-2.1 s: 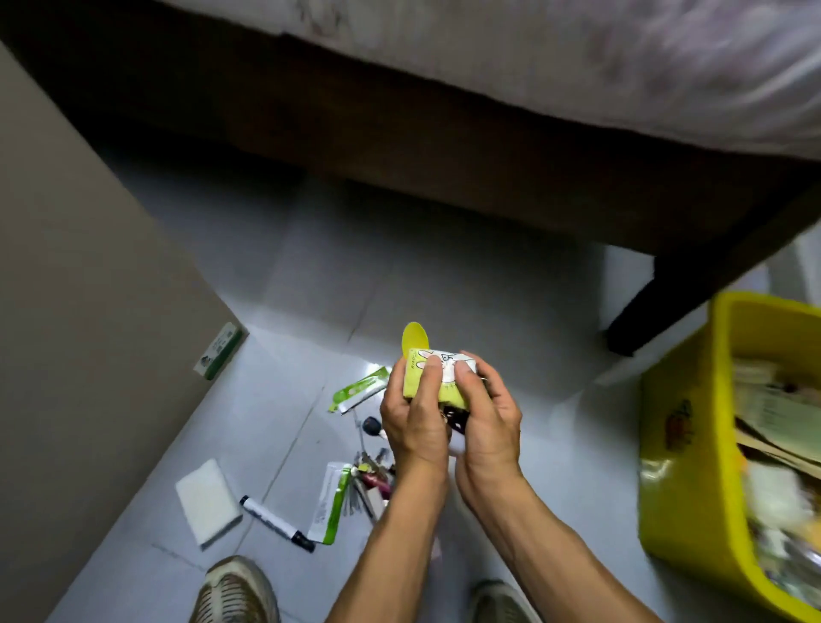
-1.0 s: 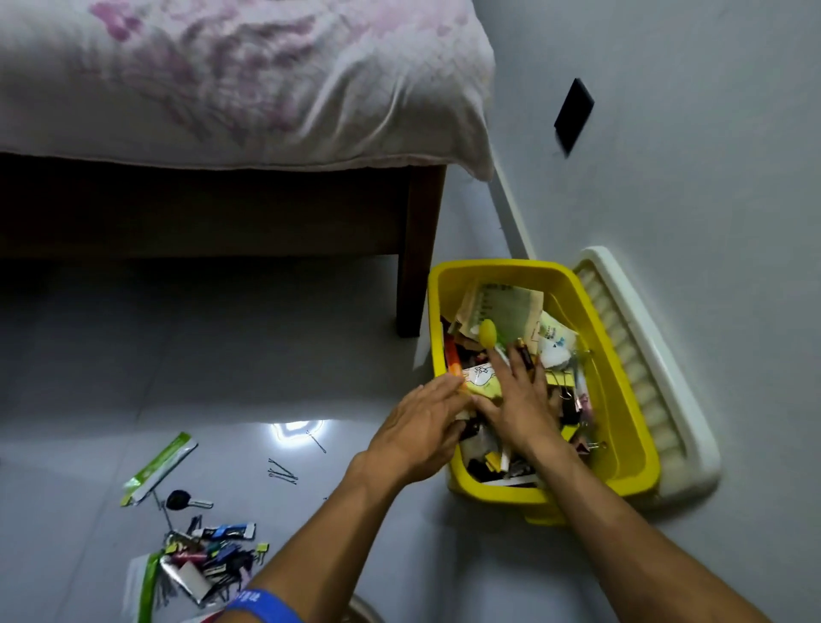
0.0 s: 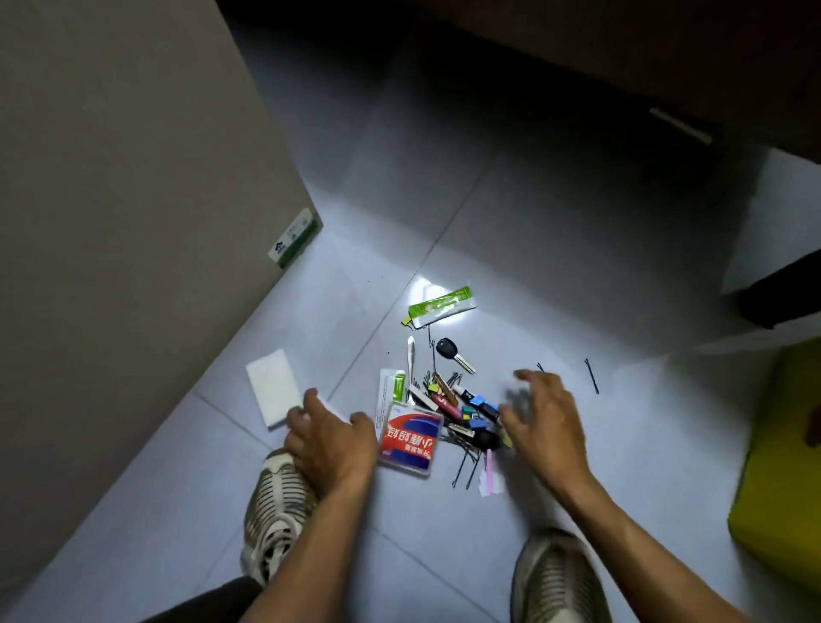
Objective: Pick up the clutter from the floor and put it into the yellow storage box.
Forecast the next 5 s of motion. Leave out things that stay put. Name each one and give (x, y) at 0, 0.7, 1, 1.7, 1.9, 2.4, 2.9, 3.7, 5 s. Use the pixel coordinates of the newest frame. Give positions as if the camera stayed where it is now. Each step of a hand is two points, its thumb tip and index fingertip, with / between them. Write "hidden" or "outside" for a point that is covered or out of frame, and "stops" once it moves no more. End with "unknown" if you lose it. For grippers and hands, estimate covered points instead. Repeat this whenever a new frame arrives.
white sponge block: (275, 387) (275, 387) (275, 387) (275, 387) (275, 387) (275, 387) (275, 387) (315, 362) hidden
red and blue plastic case: (409, 438) (477, 466) (497, 490) (497, 490) (497, 490) (497, 490) (497, 472) (497, 445) outside
white marker with black cap: (333, 414) (434, 378) (452, 368) (565, 305) outside outside outside hidden hidden
wide green and white sachet: (391, 396) (451, 376) (471, 366) (597, 301) outside outside outside hidden hidden
left hand: (358, 415)/(323, 393) (453, 377)/(434, 371) (457, 376)/(463, 377) (574, 308)/(576, 307) outside outside (704, 394)/(692, 389) (348, 364)/(313, 348) (473, 427)/(475, 401)
right hand: (500, 407)/(513, 379) (474, 381)/(487, 377) (462, 383)/(461, 383) (590, 323)/(578, 309) outside outside (689, 477)/(677, 438) (497, 418)/(510, 410) (576, 494)/(565, 451)

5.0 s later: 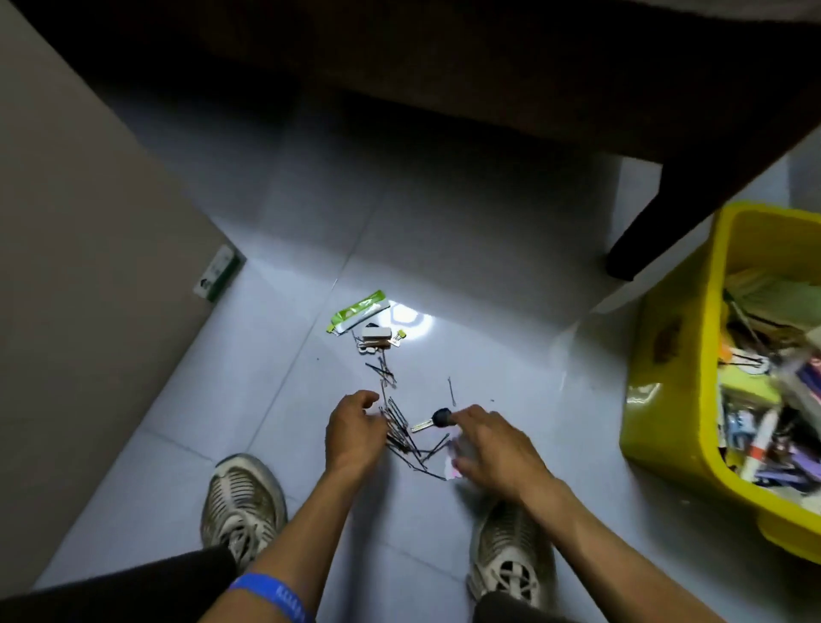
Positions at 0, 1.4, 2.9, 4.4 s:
narrow green and white sachet: (359, 312) hidden hidden (353, 455)
small pink and white packet: (454, 468) (454, 468) (454, 468) (437, 440)
bunch of small clips and white strips: (376, 338) (354, 347) (318, 359) (358, 444)
left hand: (374, 418)/(375, 398) (327, 362)/(330, 356) (323, 363)/(324, 355) (363, 413)/(364, 407)
right hand: (455, 449)/(445, 419) (355, 343)/(361, 338) (424, 379)/(415, 375) (426, 428)/(440, 435)

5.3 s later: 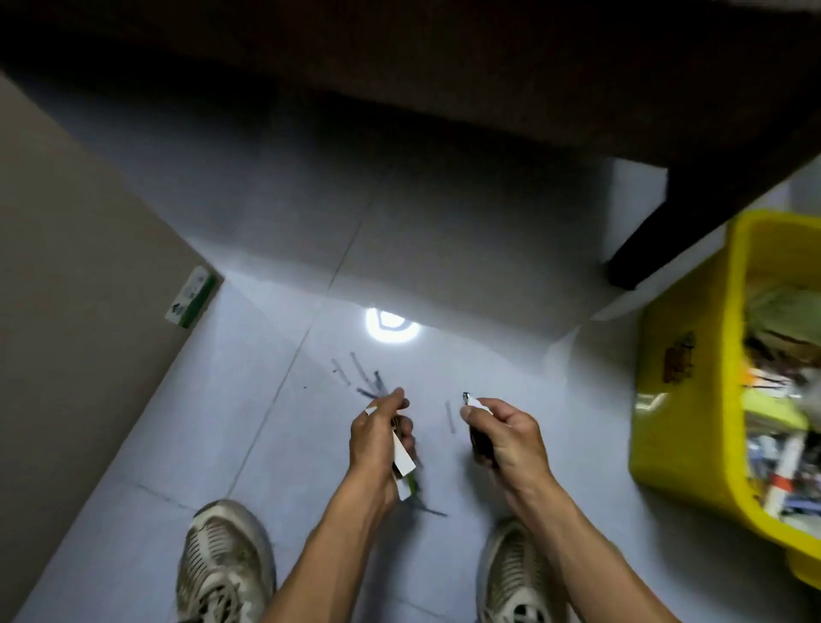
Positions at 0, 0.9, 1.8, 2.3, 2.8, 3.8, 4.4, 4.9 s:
bunch of black hairpins: (375, 385) (375, 385) (375, 385) (435, 452) (442, 445) (433, 431) (442, 423) (420, 450)
left hand: (407, 391)/(411, 405) outside (378, 377)/(374, 348) (383, 419)/(392, 389) (399, 450)/(402, 421) (408, 466)/(411, 442) (386, 410)/(416, 409) (405, 422)/(416, 418)
right hand: (464, 414)/(468, 420) outside (502, 434)/(509, 407) (428, 366)/(420, 342) (459, 449)/(464, 427) (443, 453)/(449, 437) (433, 442)/(436, 449) (424, 455)/(403, 437)

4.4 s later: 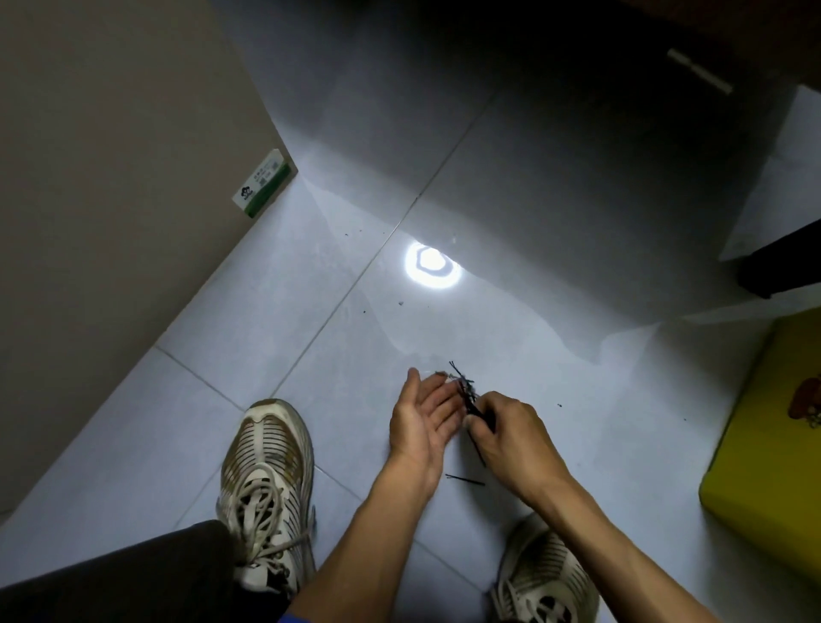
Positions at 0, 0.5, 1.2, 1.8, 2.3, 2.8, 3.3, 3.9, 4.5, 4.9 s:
bunch of black hairpins: (471, 398) (444, 423) (415, 432) (445, 435) (435, 449) (416, 445) (410, 442) (385, 436) (410, 413) (436, 434)
left hand: (422, 375)/(452, 380) (440, 392)/(454, 390) (410, 399)/(427, 402) (430, 385)/(455, 398) (436, 421)/(449, 414) (421, 413)/(426, 407) (416, 402)/(421, 406) (380, 398)/(393, 400) (395, 373)/(425, 385) (428, 401)/(444, 402)
right hand: (468, 419)/(472, 427) (464, 432)/(446, 409) (514, 423)/(521, 402) (465, 416)/(464, 425) (508, 446)/(507, 449) (457, 421)/(477, 393) (478, 405)/(476, 406) (432, 425)/(437, 415) (416, 415)/(426, 438) (450, 425)/(444, 430)

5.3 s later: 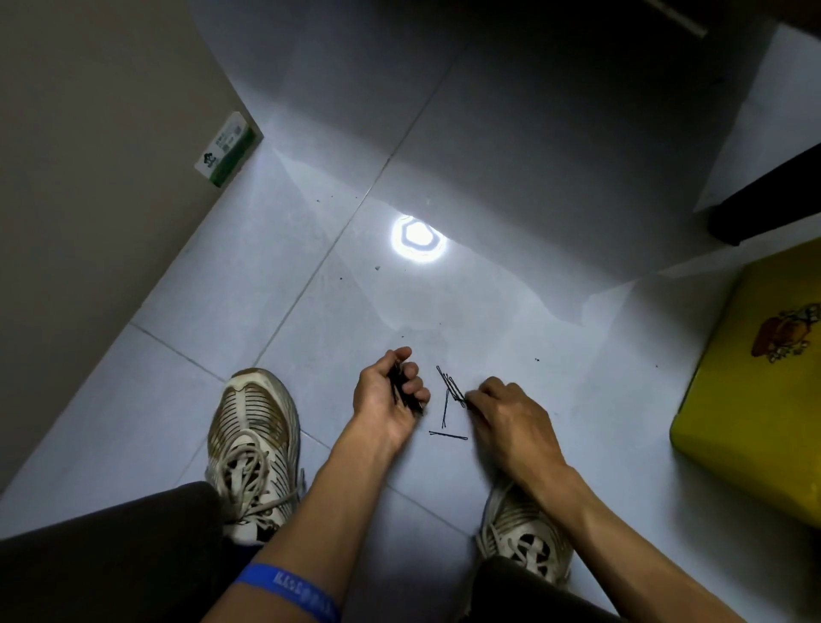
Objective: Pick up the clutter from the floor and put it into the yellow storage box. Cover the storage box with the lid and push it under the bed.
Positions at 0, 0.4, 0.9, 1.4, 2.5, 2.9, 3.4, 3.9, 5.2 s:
yellow storage box: (754, 385) (754, 385) (754, 385) (754, 385) (754, 385) (754, 385) (775, 357) (678, 339) (477, 290)
white ribbed lid with yellow handle: hidden hidden hidden hidden hidden outside outside outside (511, 182)
bunch of black hairpins: (404, 388) (389, 385) (389, 399) (389, 384) (425, 359) outside outside outside hidden
left hand: (398, 356)/(411, 354) (380, 356)/(394, 355) (374, 353)/(399, 363) (373, 350)/(395, 358) (403, 314)/(438, 327) outside outside (765, 547)/(757, 498) (287, 153)/(294, 163)
right hand: (477, 410)/(473, 404) (460, 379)/(467, 385) (445, 386)/(448, 394) (424, 384)/(431, 393) (464, 355)/(462, 361) outside outside outside (514, 245)/(548, 176)

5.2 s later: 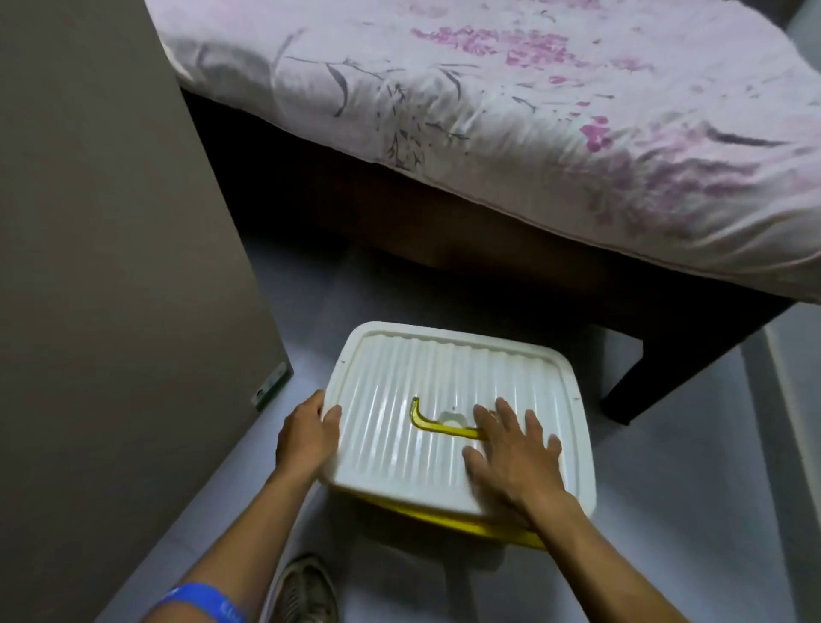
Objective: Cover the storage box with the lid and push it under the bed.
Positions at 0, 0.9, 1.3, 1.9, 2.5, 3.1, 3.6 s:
yellow storage box: (452, 482) (433, 467) (433, 467) (451, 465) (477, 416) (484, 394) (485, 380)
white ribbed lid with yellow handle: (455, 417) (426, 431) (460, 440) (476, 432) (509, 368) (513, 340) (518, 326)
left hand: (332, 404)/(335, 408) (394, 445)/(389, 402) (463, 502)/(460, 438) (357, 469)/(331, 456) (389, 386)/(374, 371) (463, 421)/(453, 367) (475, 416)/(472, 355)
right hand: (465, 447)/(477, 405) (455, 478)/(459, 426) (561, 490)/(577, 488) (587, 520)/(576, 526) (607, 459)/(607, 453) (483, 458)/(520, 410) (493, 444)/(530, 385)

